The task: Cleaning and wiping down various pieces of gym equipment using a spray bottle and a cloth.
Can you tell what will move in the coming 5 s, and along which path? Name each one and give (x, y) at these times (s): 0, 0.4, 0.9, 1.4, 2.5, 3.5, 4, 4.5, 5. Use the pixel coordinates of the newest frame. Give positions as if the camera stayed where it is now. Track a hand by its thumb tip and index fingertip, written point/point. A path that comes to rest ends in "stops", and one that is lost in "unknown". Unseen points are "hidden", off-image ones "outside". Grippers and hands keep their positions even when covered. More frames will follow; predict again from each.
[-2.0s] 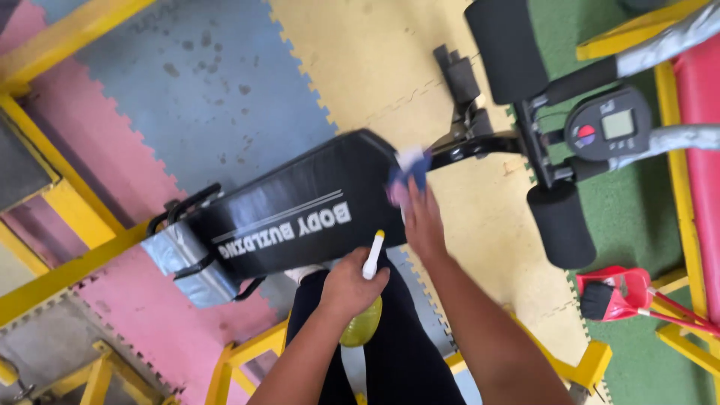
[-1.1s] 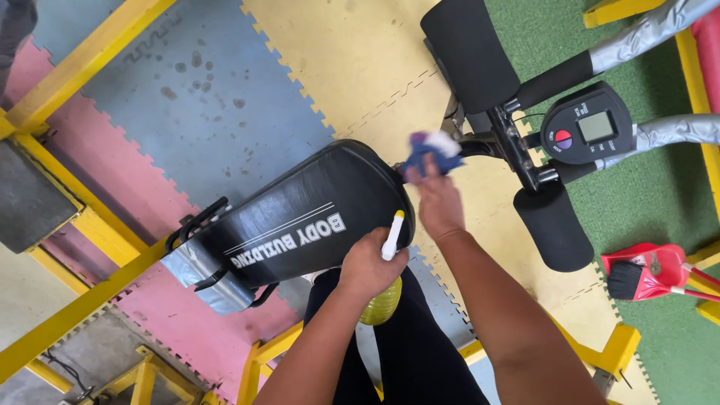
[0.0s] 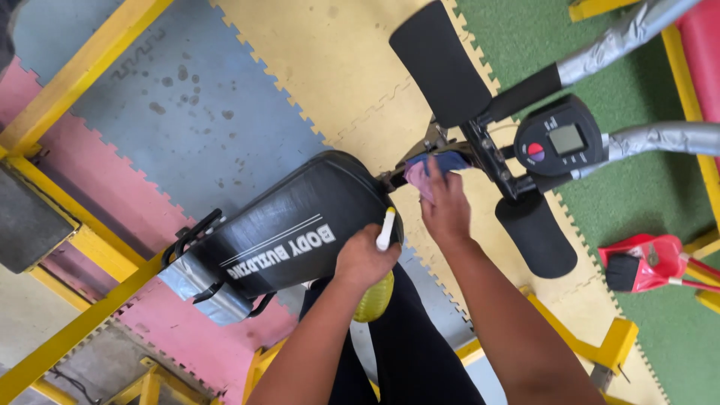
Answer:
yellow spray bottle with white trigger: (377, 278) (380, 265) (402, 302) outside outside outside outside outside outside
blue, purple and white patchwork cloth: (434, 170) (387, 162) (425, 156) (348, 275) outside outside outside outside outside
left hand: (399, 242)/(383, 235) (403, 230)/(388, 222) (427, 267)/(409, 250) outside/(245, 403) outside outside outside outside outside
right hand: (426, 194)/(428, 158) (392, 192)/(382, 177) (432, 183)/(424, 167) (350, 268)/(339, 253) outside outside outside outside outside

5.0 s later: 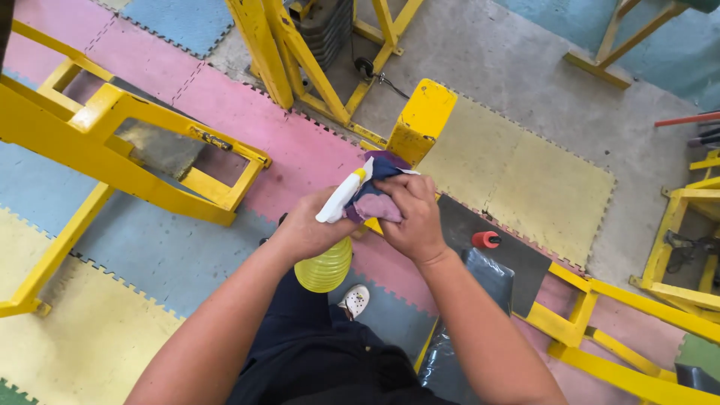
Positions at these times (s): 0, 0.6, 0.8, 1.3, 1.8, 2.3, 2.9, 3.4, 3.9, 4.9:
yellow spray bottle with white trigger: (328, 243) (329, 297) (304, 320) (380, 274) (427, 231) (426, 253) (367, 280) (345, 269) (327, 272) (320, 255)
blue, purple and white patchwork cloth: (378, 188) (409, 128) (441, 96) (419, 98) (429, 59) (407, 143) (389, 110) (399, 115) (397, 112) (383, 180)
left hand: (359, 227)/(360, 203) (365, 273)/(360, 243) (344, 297)/(339, 264) (417, 235)/(393, 207) (461, 171)/(426, 169) (449, 197)/(413, 187) (395, 237)/(374, 219) (380, 237)/(367, 216) (362, 246)/(354, 225) (353, 230)/(348, 212)
right hand: (386, 212)/(383, 187) (443, 145)/(436, 113) (439, 104)/(436, 85) (429, 108)/(419, 93) (437, 61)/(421, 57) (426, 138)/(410, 118) (408, 115)/(398, 106) (416, 130)/(408, 94) (425, 134)/(412, 98) (406, 208)/(400, 181)

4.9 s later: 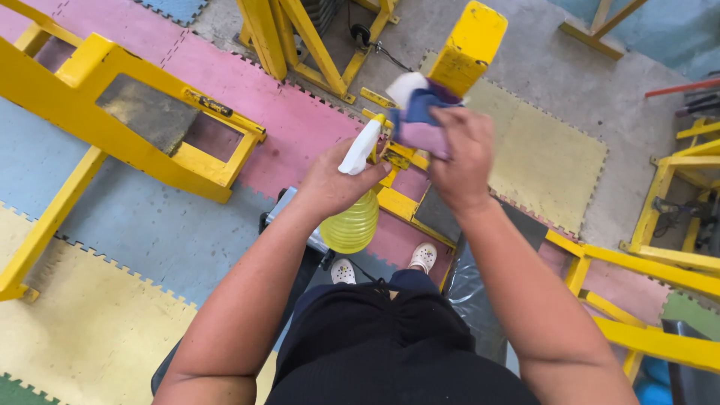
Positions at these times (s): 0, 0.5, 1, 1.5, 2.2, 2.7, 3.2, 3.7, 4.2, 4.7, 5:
yellow spray bottle with white trigger: (352, 198) (421, 187) (447, 163) (449, 159) (448, 155) (446, 163) (427, 166) stops
blue, purple and white patchwork cloth: (420, 115) (511, 87) (466, 99) (438, 138) (421, 151) (464, 91) (488, 75) (434, 137) (431, 148) (459, 115) (438, 133)
left hand: (388, 169)/(379, 154) (441, 178)/(435, 149) (455, 154)/(448, 121) (452, 148)/(447, 120) (456, 146)/(448, 118) (457, 148)/(449, 119) (438, 163)/(445, 130) (430, 165)/(439, 130) (425, 166)/(433, 128) stops
right hand: (442, 146)/(439, 114) (502, 99)/(507, 78) (457, 118)/(469, 91) (428, 153)/(434, 132) (421, 159)/(418, 145) (452, 125)/(467, 91) (472, 106)/(482, 81) (424, 151)/(429, 139) (417, 163)/(424, 149) (444, 136)/(453, 118) (430, 148)/(428, 136)

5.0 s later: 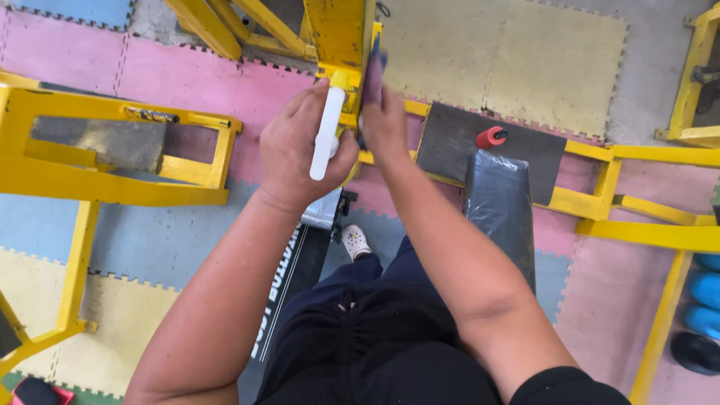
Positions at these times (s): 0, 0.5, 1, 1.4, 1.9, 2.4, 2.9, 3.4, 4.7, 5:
yellow spray bottle with white trigger: (331, 137) (323, 140) (377, 171) (432, 133) (416, 115) (410, 84) (416, 89) (426, 48) outside outside
blue, purple and white patchwork cloth: (375, 79) (362, 129) (430, 72) (372, 36) (359, 16) (344, 36) (333, 29) (350, 51) (369, 61) (388, 9)
left hand: (343, 134)/(328, 86) (337, 136)/(316, 88) (382, 154)/(372, 112) (437, 126)/(416, 88) (424, 107)/(399, 83) (415, 81)/(395, 51) (419, 77)/(405, 53) (418, 38)/(387, 45) outside/(463, 19) outside/(511, 0)
right hand: (370, 101)/(366, 86) (361, 150)/(363, 135) (429, 80)/(426, 68) (383, 72)/(367, 62) (372, 58)/(369, 56) (362, 57)/(351, 48) (347, 66)/(334, 57) (381, 41)/(374, 56) (367, 45)/(363, 64) outside/(376, 7)

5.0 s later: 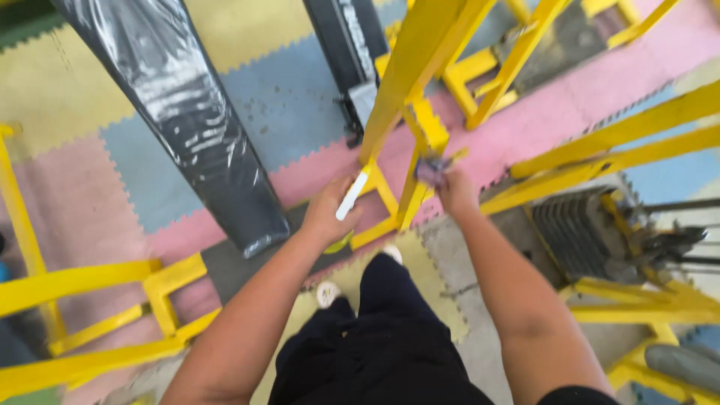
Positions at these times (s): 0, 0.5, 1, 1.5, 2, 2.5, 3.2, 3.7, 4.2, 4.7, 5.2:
yellow spray bottle with white trigger: (345, 214) (395, 145) (455, 92) (459, 86) (451, 94) (450, 103) (442, 141) (445, 138) (445, 156) (473, 123) (475, 120)
blue, purple and white patchwork cloth: (431, 171) outside outside outside outside outside (432, 92) (430, 51) (411, 109) (477, 18) (416, 64)
left hand: (358, 208)/(356, 178) (411, 129)/(404, 94) (462, 62)/(451, 25) (480, 33)/(461, 29) (466, 49)/(453, 37) (459, 68)/(451, 51) (450, 114)/(443, 102) (447, 115)/(438, 97) (450, 133)/(438, 114) (477, 100)/(467, 84) (478, 89)/(465, 78)
right hand: (446, 176)/(439, 164) (499, 15)/outside outside outside outside (467, 6)/outside (439, 121)/(422, 102) (443, 85)/(441, 50) (431, 135)/(415, 115) (486, 36)/(470, 26) (424, 77)/(415, 81)

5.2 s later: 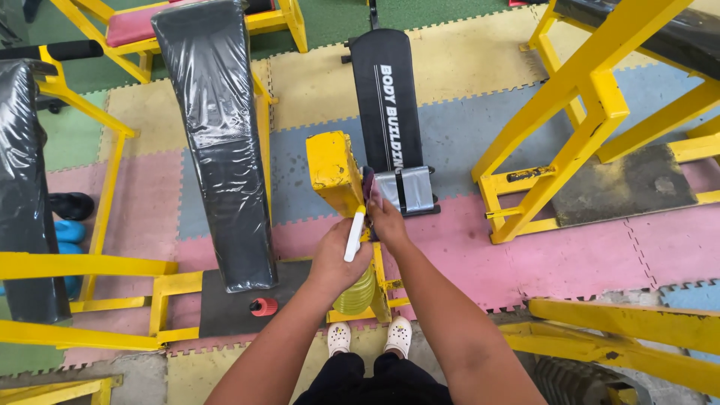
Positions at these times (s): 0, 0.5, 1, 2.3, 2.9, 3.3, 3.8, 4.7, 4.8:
yellow spray bottle with white trigger: (353, 270) (357, 264) (343, 280) (351, 315) (356, 326) (348, 336) (337, 345) (368, 372) (379, 368)
blue, purple and white patchwork cloth: (370, 187) (369, 162) (372, 206) (375, 246) (370, 198) (385, 250) (385, 255) (403, 281) (408, 282)
left hand: (365, 242)/(360, 227) (369, 235)/(360, 217) (352, 256)/(347, 238) (362, 291)/(359, 277) (366, 302)/(363, 288) (360, 315)/(363, 301) (353, 329)/(355, 312) (380, 350)/(377, 335) (390, 345)/(385, 331)
right hand: (373, 201)/(369, 200) (377, 177)/(367, 167) (370, 213)/(368, 207) (380, 272)/(379, 255) (371, 216)/(370, 204) (384, 279)/(386, 265) (381, 283)/(387, 268) (395, 302)/(391, 279) (410, 301)/(401, 282)

